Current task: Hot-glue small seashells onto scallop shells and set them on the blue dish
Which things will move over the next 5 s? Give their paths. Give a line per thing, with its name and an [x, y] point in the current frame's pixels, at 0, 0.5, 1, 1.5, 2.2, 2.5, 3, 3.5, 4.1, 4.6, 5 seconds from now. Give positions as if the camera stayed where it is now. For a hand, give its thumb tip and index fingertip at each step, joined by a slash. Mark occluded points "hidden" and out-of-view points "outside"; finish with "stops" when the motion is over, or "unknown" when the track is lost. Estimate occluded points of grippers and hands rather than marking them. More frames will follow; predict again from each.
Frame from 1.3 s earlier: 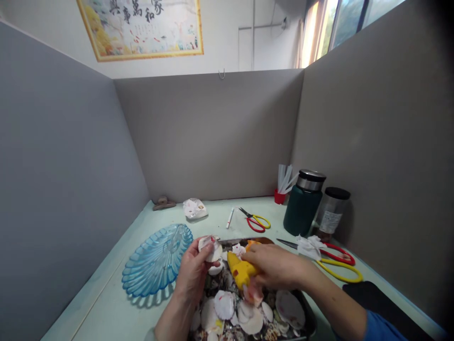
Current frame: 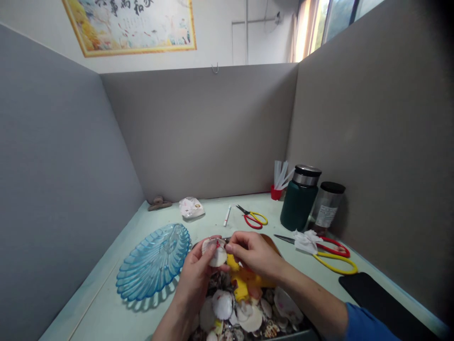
white scallop shell with pink marks: [214, 253] [210, 255] [209, 255] [213, 256] [212, 258] [213, 257] [212, 251] [216, 259] [216, 261] [219, 257] [220, 261]
left hand: [218, 243]/[221, 239] [217, 242]/[218, 241] [217, 243]/[217, 243] [219, 245]/[222, 243] [220, 248]/[220, 246] [220, 247]/[220, 245] [214, 242]/[213, 241] [219, 245]/[219, 243] [217, 243]/[218, 247] [221, 247]/[223, 245] [222, 248]/[224, 251]
right hand: [227, 246]/[233, 256] [226, 247]/[231, 256] [230, 258]/[234, 254] [226, 252]/[234, 266] [227, 256]/[236, 268] [227, 253]/[236, 266] [230, 258]/[238, 262] [229, 252]/[236, 263] [227, 254]/[228, 256] [228, 248]/[230, 250] [228, 250]/[231, 256]

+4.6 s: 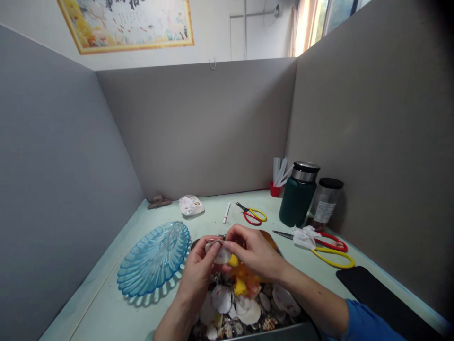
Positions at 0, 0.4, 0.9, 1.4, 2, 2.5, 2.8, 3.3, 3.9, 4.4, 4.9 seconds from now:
yellow hot glue gun: [242, 276] [242, 276] [242, 276] [242, 276] [242, 276] [241, 272] [245, 256] [245, 220] stops
white scallop shell with pink marks: [218, 253] [218, 257] [216, 252] [217, 252] [216, 257] [205, 246] [204, 246] [205, 246] [205, 245] [213, 249] [211, 248]
left hand: [220, 243]/[222, 241] [221, 244]/[223, 247] [219, 243]/[220, 240] [219, 244]/[221, 242] [219, 245]/[220, 247] [209, 236]/[208, 234] [207, 235]/[207, 233] [209, 236]/[207, 233] [210, 238]/[206, 235] [218, 243]/[214, 240] [217, 242]/[213, 238]
right hand: [226, 244]/[228, 246] [227, 246]/[229, 252] [226, 245]/[229, 247] [227, 240]/[233, 250] [226, 247]/[234, 257] [254, 297]/[248, 264] [255, 268]/[251, 256] [243, 237]/[239, 231] [244, 241]/[240, 239] [243, 240]/[240, 239] [245, 238]/[240, 235]

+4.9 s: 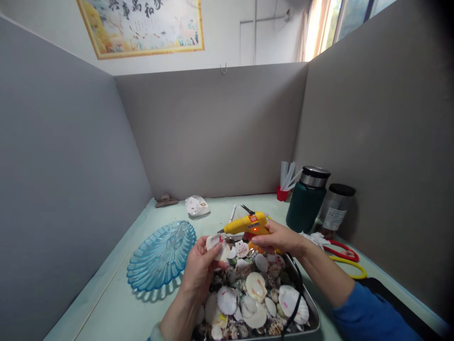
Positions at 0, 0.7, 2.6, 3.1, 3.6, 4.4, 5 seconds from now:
yellow hot glue gun: [252, 224] [254, 226] [258, 217] [245, 271] [252, 274] stops
white scallop shell with pink marks: [218, 248] [218, 245] [217, 244] [216, 249] [225, 256] [224, 251] [224, 252]
left hand: [225, 243]/[220, 239] [224, 244]/[217, 236] [222, 243]/[218, 234] [223, 242]/[216, 239] [231, 249]/[229, 238] [228, 245]/[230, 240] [231, 246]/[233, 241]
right hand: [252, 241]/[247, 238] [257, 244]/[250, 241] [255, 235]/[249, 233] [246, 276]/[246, 259] [236, 246]/[241, 254] [233, 244]/[243, 253] [235, 243]/[240, 252]

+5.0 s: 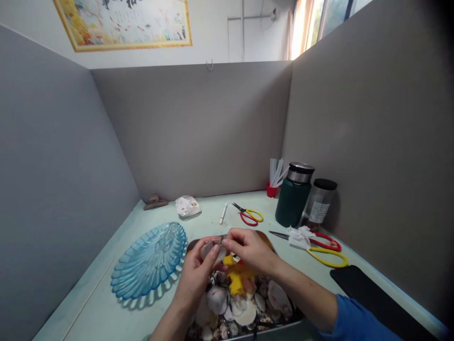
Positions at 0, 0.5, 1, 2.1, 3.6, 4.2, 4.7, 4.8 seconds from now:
yellow hot glue gun: [237, 274] [237, 274] [237, 274] [237, 274] [237, 274] [242, 226] [235, 223] [233, 226]
white scallop shell with pink marks: [213, 252] [214, 254] [215, 255] [212, 258] [210, 254] [198, 248] [201, 250] [202, 250]
left hand: [220, 246]/[222, 240] [219, 246]/[223, 242] [220, 246]/[224, 244] [216, 243]/[216, 247] [213, 242]/[216, 241] [202, 236]/[202, 235] stops
right hand: [224, 242]/[230, 251] [224, 243]/[232, 254] [224, 243]/[234, 254] [223, 245]/[229, 252] [229, 248]/[234, 249] [250, 238]/[247, 236] [234, 238]/[231, 235] [234, 244]/[231, 239]

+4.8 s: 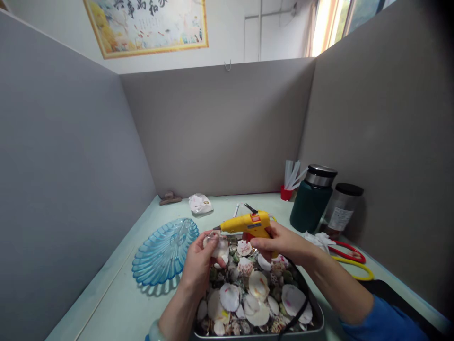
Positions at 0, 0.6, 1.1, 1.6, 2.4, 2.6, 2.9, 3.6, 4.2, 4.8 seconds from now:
yellow hot glue gun: [253, 224] [252, 225] [253, 224] [252, 225] [252, 225] [253, 225] [252, 225] [261, 236] [258, 271] [258, 271]
white scallop shell with pink marks: [216, 246] [216, 245] [216, 247] [218, 247] [218, 247] [217, 247] [217, 248] [211, 243] [227, 252] [230, 253]
left hand: [220, 235]/[219, 233] [220, 236]/[216, 235] [221, 236]/[218, 236] [223, 236]/[220, 237] [223, 237]/[220, 238] [222, 236]/[218, 237] [222, 236]/[218, 237] [216, 233]/[212, 232] [231, 242]/[228, 243] [231, 243]/[231, 242]
right hand: [250, 243]/[246, 238] [248, 244]/[247, 239] [248, 242]/[248, 239] [246, 243]/[246, 240] [247, 244]/[247, 238] [248, 244]/[247, 238] [247, 245]/[247, 239] [257, 249]/[254, 243] [238, 250]/[243, 250] [241, 245]/[246, 254]

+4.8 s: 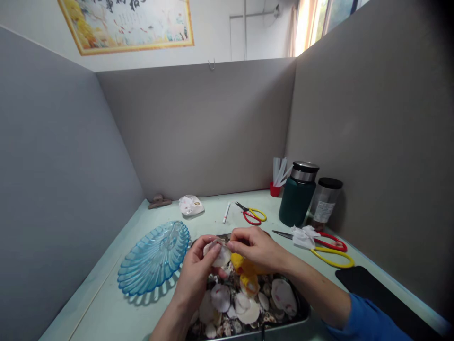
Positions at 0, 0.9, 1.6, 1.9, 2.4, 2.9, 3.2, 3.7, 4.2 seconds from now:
white scallop shell with pink marks: [217, 254] [211, 252] [173, 231] [154, 253] stops
left hand: [220, 244]/[221, 242] [213, 238]/[217, 239] [173, 227]/[170, 223] [138, 258]/[138, 248] [156, 252]/[160, 243] [214, 252]/[216, 254] [197, 281]/[200, 287] [204, 296]/[206, 309] [206, 317]/[214, 308]
right hand: [230, 245]/[235, 253] [225, 242]/[235, 252] [232, 235]/[243, 248] [233, 237]/[242, 250] [236, 232]/[245, 245] [246, 222]/[256, 235] [237, 234]/[247, 243] [220, 306]/[227, 299] [221, 304]/[225, 312]

